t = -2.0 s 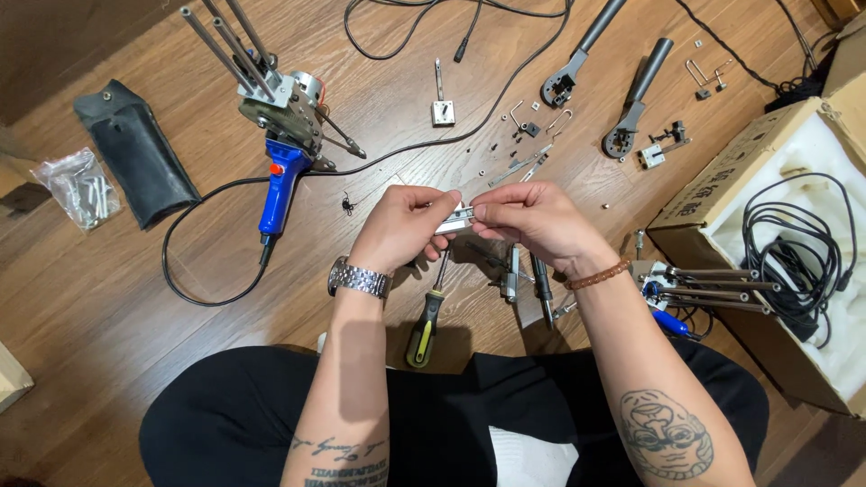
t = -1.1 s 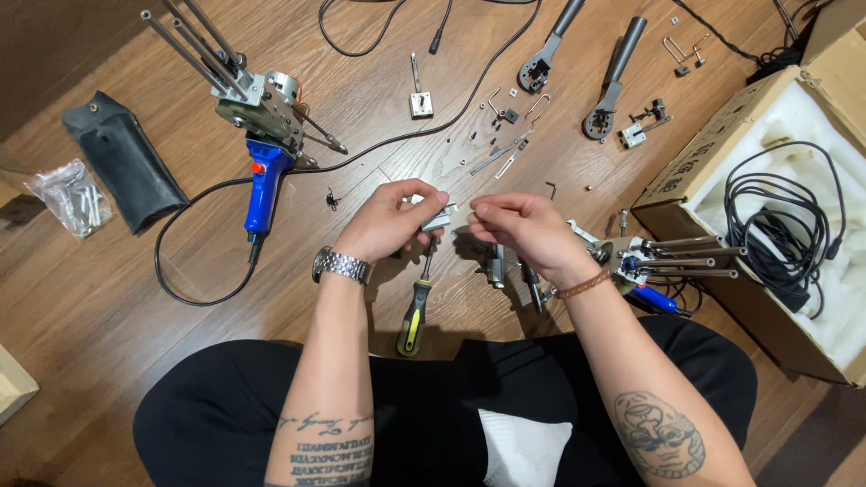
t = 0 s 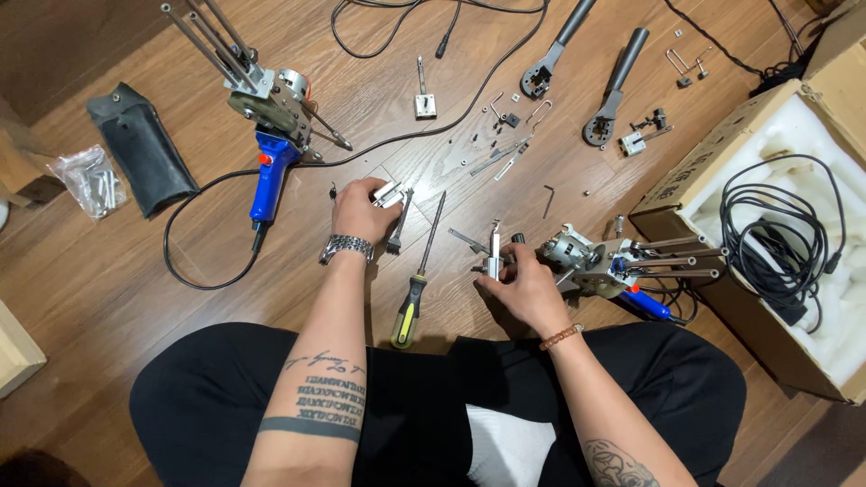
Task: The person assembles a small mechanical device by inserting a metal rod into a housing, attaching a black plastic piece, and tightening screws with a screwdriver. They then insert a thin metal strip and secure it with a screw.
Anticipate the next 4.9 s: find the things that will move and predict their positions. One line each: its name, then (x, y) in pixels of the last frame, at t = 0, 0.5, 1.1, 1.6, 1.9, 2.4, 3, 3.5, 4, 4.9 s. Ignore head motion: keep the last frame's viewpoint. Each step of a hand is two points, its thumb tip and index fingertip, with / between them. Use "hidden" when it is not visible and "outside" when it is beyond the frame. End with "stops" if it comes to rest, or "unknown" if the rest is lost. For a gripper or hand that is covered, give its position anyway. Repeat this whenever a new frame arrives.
silver slider block with hooked bar: (494, 256) (493, 256) (492, 256) (485, 252) (487, 251) (485, 252) (432, 219) (422, 241) (395, 231) (385, 232)
thin pivoting metal scissor blades: (468, 241) (468, 241) (468, 241) (468, 241) (468, 241) (468, 241) (468, 241) (472, 242) (461, 229) (447, 231)
left hand: (398, 208)/(387, 188) (397, 209)/(388, 188) (395, 212)/(375, 190) (398, 220)/(375, 194) (411, 211)/(384, 184) (476, 250)/(479, 229) (418, 220)/(429, 204) (407, 231)/(421, 214) (432, 236)/(428, 230) (426, 219)/(426, 218)
right hand: (479, 281)/(501, 255) (478, 279)/(501, 261) (480, 281)/(494, 270) (479, 277)/(493, 259) (481, 274)/(497, 247) (474, 271)/(495, 241) (529, 255)/(531, 235) (495, 258)/(498, 254) (477, 262)/(470, 251) (481, 258)/(481, 243)

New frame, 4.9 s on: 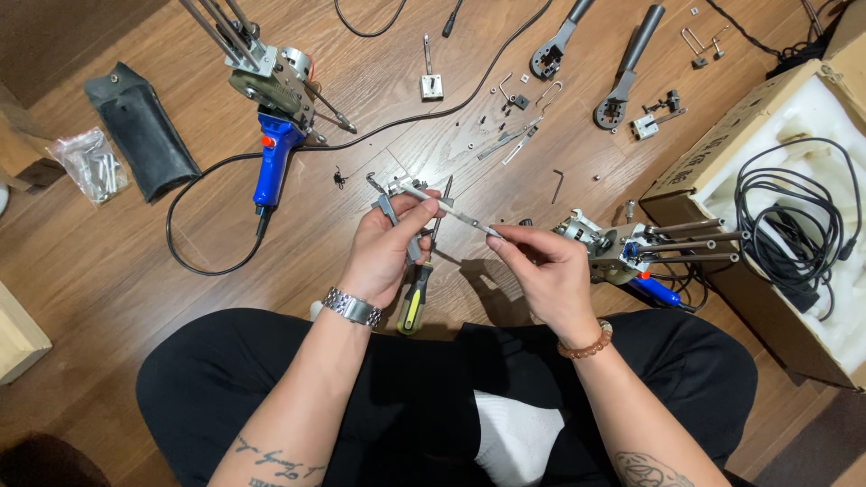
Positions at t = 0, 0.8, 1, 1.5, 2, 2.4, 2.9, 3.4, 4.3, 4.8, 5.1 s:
silver slider block with hooked bar: (392, 216) (394, 225) (396, 226) (391, 226) (397, 233) (397, 234) (424, 252) (429, 258) (433, 253) (412, 229) (409, 223)
thin pivoting metal scissor blades: (457, 215) (448, 220) (450, 221) (478, 210) (478, 205) (482, 211) (488, 195) (475, 208) (480, 192) (472, 163) (473, 157)
left hand: (435, 202)/(435, 201) (437, 207)/(440, 194) (439, 206)/(441, 198) (443, 209)/(445, 208) (451, 215)/(452, 220) (449, 212)/(450, 220) (471, 235)/(464, 231) (463, 239)/(463, 237) (465, 242)/(477, 246) (454, 215)/(462, 217) (457, 211)/(464, 208)
right hand: (491, 243)/(492, 227) (461, 249)/(466, 224) (463, 237)/(459, 225) (483, 224)/(486, 204) (474, 219)/(469, 218) (474, 224)/(469, 224) (477, 229)/(476, 217) (472, 229)/(462, 206) (479, 221)/(478, 236) (490, 213)/(488, 208) (482, 221)/(486, 186)

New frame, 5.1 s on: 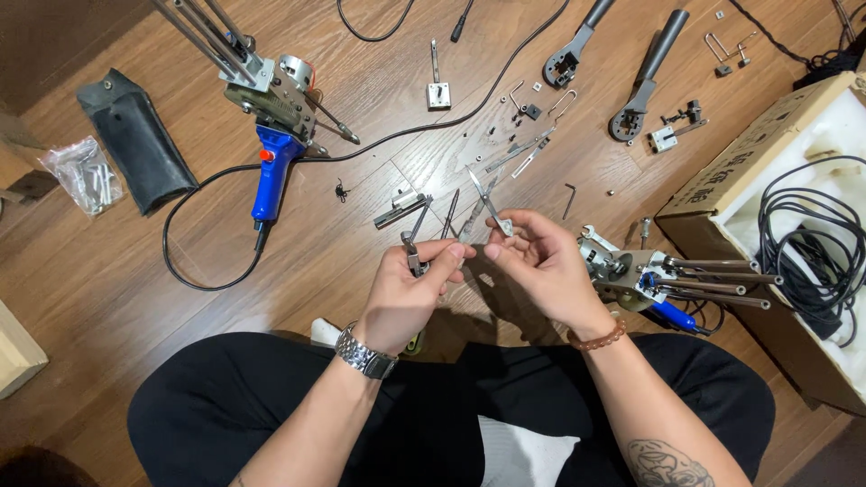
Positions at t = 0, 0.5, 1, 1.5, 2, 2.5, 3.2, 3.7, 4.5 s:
silver slider block with hooked bar: (413, 257) (404, 253) (344, 233) (246, 210) (260, 201) (277, 200) stops
thin pivoting metal scissor blades: (483, 200) (470, 189) (402, 158) (305, 147) (306, 139) (316, 147) (316, 143) stops
small black cleaning brush: (419, 221) (419, 221) (419, 221) (403, 237) (354, 182) (330, 163) (322, 157) (315, 178) (351, 120)
left hand: (464, 246)/(471, 241) (450, 236)/(461, 232) (386, 219)/(400, 216) (292, 202)/(306, 198) (305, 189)/(312, 186) (311, 191)/(311, 185) (310, 193)/(314, 188) (309, 190)/(314, 188) (314, 190)/(322, 187)
right hand: (490, 253)/(495, 215) (520, 230)/(499, 213) (499, 184)/(460, 213) (407, 218)/(407, 219) (373, 197)/(361, 178) (337, 163)/(330, 159) (337, 160)/(331, 156) (319, 180)/(316, 176) (359, 122)/(352, 117)

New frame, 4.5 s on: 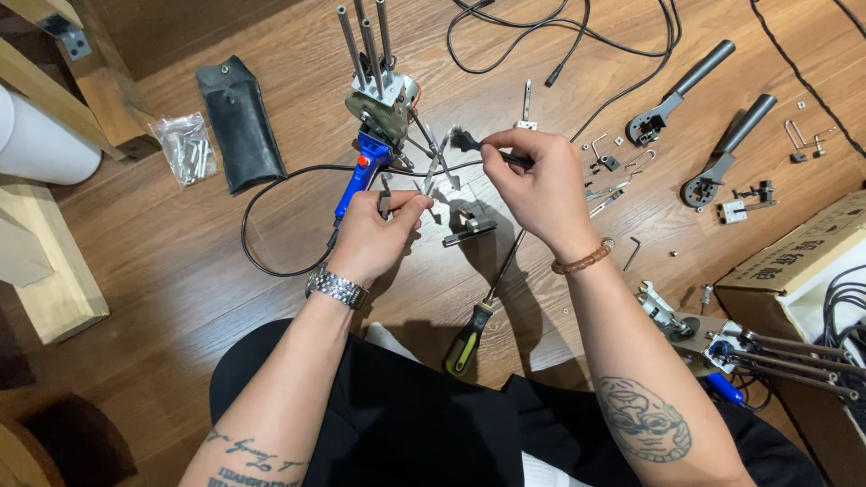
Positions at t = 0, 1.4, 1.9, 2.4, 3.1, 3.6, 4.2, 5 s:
silver slider block with hooked bar: (384, 202) (412, 216) (420, 226) (420, 223) (421, 223) (409, 213) (405, 209) (403, 205)
thin pivoting metal scissor blades: (437, 157) (459, 181) (465, 196) (466, 194) (468, 194) (455, 191) (458, 174) (458, 165)
small black cleaning brush: (492, 150) (512, 171) (477, 153) (495, 156) (503, 166) (502, 167) (530, 164) (540, 163)
left hand: (423, 204)/(426, 201) (430, 214)/(439, 229) (428, 231)/(438, 242) (434, 229)/(437, 254) (437, 220)/(441, 245) (434, 212)/(445, 229) (426, 211)/(442, 223) (425, 207)/(443, 217)
right hand: (486, 151)/(481, 146) (503, 171)/(497, 165) (469, 145)/(463, 152) (494, 139)/(486, 159) (497, 154)/(488, 165) (505, 151)/(490, 168) (529, 149)/(511, 164) (538, 153)/(524, 159)

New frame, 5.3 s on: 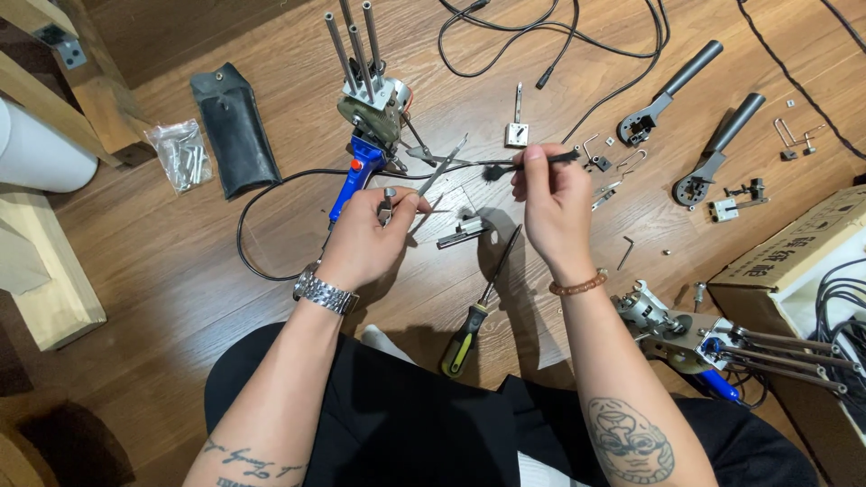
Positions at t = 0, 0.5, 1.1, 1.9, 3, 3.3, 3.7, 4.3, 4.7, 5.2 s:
silver slider block with hooked bar: (387, 206) (398, 218) (410, 237) (418, 243) (430, 246) (432, 248) (431, 247) (427, 239) (433, 246) (458, 235)
thin pivoting metal scissor blades: (444, 165) (480, 182) (516, 218) (516, 216) (493, 185) (490, 186) (486, 186) (487, 186) (521, 185) (500, 205)
small black cleaning brush: (529, 164) (511, 319) stops
left hand: (413, 197)/(431, 207) (435, 211)/(455, 227) (462, 243)/(475, 266) (468, 236)/(484, 255) (470, 240)/(487, 243) (471, 241)/(490, 245) (470, 242)/(489, 246) (474, 238)/(483, 240) (437, 225)/(452, 212) (454, 234)/(469, 202)
right hand: (538, 147)/(517, 162) (497, 295)/(519, 292) (482, 236)/(482, 190) (493, 232)/(483, 201) (482, 219)/(491, 199) (482, 218)/(480, 202) (475, 224)/(470, 203) (484, 220)/(484, 202) (513, 201)/(509, 194) (485, 246)/(490, 202)

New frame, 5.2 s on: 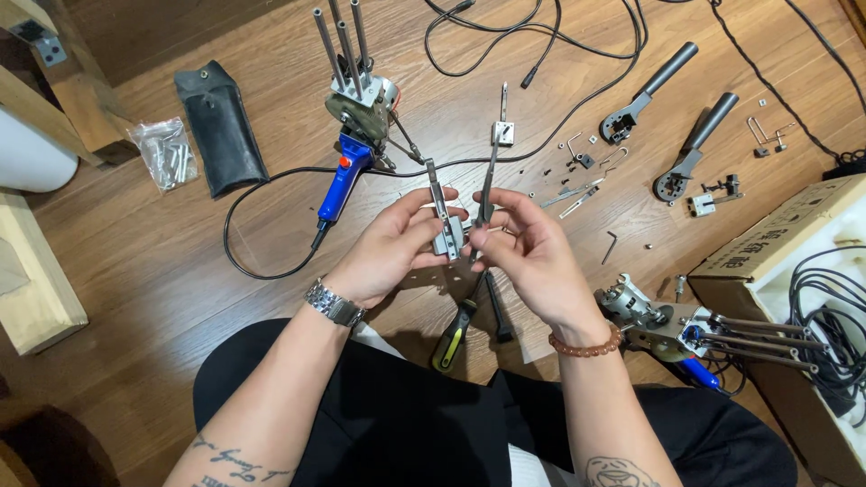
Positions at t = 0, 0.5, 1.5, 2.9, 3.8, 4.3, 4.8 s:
silver slider block with hooked bar: (447, 227) (445, 227) (355, 174) (365, 192) (357, 192) (359, 189) (374, 193)
thin pivoting metal scissor blades: (487, 196) (496, 209) (521, 233) hidden (502, 240) stops
small black cleaning brush: (497, 308) (497, 308) (497, 308) (410, 178) (401, 178) (396, 189) (436, 181)
left hand: (443, 225)/(457, 195) (435, 226)/(460, 197) (356, 185)/(357, 159) (376, 210)/(373, 176) (372, 208)/(370, 173) (373, 206)/(371, 174) (387, 209)/(387, 175)
right hand: (473, 237)/(477, 194) (489, 250)/(494, 217) (507, 247)/(511, 243) (422, 177)/(417, 171) (407, 185)/(403, 177) (399, 196)/(395, 188) (454, 167)/(448, 175)

